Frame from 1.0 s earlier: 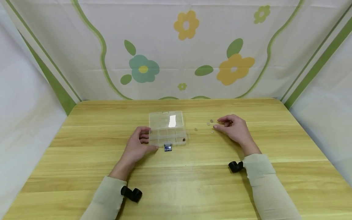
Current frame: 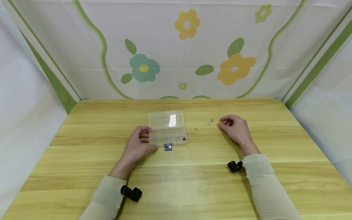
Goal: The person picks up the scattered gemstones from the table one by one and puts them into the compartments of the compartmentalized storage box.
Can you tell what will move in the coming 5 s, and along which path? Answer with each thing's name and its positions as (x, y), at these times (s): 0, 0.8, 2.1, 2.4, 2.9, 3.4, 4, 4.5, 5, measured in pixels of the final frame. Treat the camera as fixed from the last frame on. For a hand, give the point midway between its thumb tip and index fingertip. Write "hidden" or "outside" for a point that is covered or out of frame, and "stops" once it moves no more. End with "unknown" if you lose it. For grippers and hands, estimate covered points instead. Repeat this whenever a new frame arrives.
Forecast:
yellow gemstone: (219, 122) (219, 123) (219, 122) (218, 121) (214, 119) (208, 119) (200, 120) (196, 122) hidden
right hand: (220, 123) (221, 123) (221, 123) (220, 121) (216, 120) (209, 120) (202, 121) (196, 123) unknown

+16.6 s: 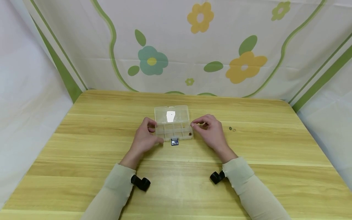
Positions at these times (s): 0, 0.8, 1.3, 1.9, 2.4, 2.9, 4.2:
grayish purple gemstone: (191, 124) (187, 126) (184, 129) (181, 132) (179, 133) (178, 134) hidden
right hand: (192, 124) (188, 127) (184, 130) (181, 133) (179, 136) (179, 135) (191, 125)

